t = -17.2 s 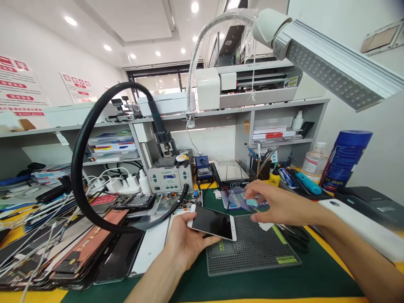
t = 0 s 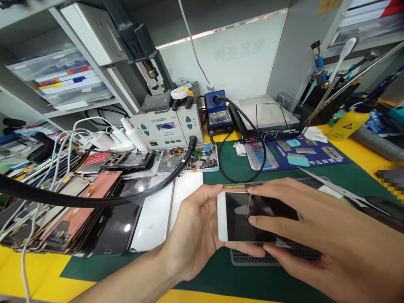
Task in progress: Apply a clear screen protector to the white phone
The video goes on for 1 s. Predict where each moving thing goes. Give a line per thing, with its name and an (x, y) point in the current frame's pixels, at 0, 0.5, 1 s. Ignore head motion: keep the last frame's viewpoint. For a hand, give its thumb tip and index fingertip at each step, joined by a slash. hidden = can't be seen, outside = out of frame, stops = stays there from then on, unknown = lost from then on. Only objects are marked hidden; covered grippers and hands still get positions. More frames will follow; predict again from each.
left hand: (223, 186)/(262, 191) (223, 188)/(263, 193) (242, 208)/(257, 191)

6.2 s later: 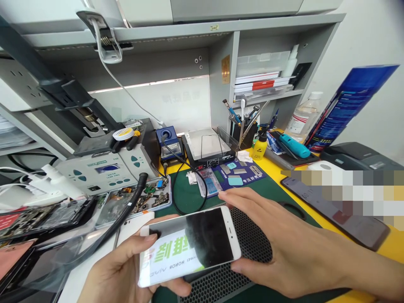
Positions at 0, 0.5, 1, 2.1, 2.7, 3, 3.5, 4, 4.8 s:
white smartphone: (190, 246) (191, 247) (190, 248) (191, 246) (195, 253) (197, 254) (188, 243) (188, 281) outside
left hand: (162, 237)/(175, 212) (160, 237)/(176, 214) (164, 235)/(180, 224) (163, 234)/(178, 216) (164, 238)/(180, 219) (153, 233)/(184, 224) (164, 244)/(180, 230) (172, 256)/(170, 281) (190, 277)/(204, 265)
right hand: (243, 255)/(222, 199) (242, 262)/(219, 210) (241, 261)/(221, 215) (240, 258)/(222, 218) (233, 249)/(216, 227) (226, 253)/(227, 241) (218, 262)/(226, 240) outside/(207, 297) outside/(220, 274)

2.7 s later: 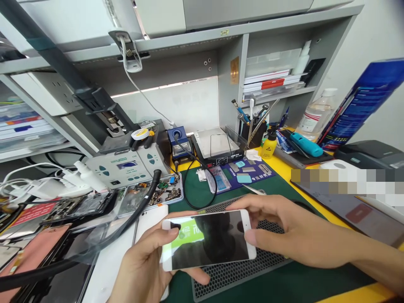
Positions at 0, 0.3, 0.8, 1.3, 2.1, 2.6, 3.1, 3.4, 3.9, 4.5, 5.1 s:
white smartphone: (208, 240) (210, 241) (202, 229) (204, 259) (203, 292) outside (194, 279) (206, 217) (210, 214) (210, 215) (215, 217)
left hand: (180, 225)/(193, 211) (172, 220)/(197, 215) (182, 228)/(195, 218) (191, 235)/(189, 259) (207, 254)/(217, 249) (211, 267)/(216, 275) (194, 241)/(201, 232) (180, 235)/(187, 221) (172, 254)/(196, 217) (182, 227)/(193, 216) (191, 228)/(195, 212)
right hand: (243, 237)/(227, 218) (236, 240)/(237, 231) (230, 246)/(236, 230) outside/(220, 277) (228, 284)/(231, 258) (232, 289)/(237, 292) (225, 266)/(229, 262) (238, 220)/(244, 223) (243, 211)/(250, 221) (244, 200)/(249, 220) (249, 197)/(251, 221)

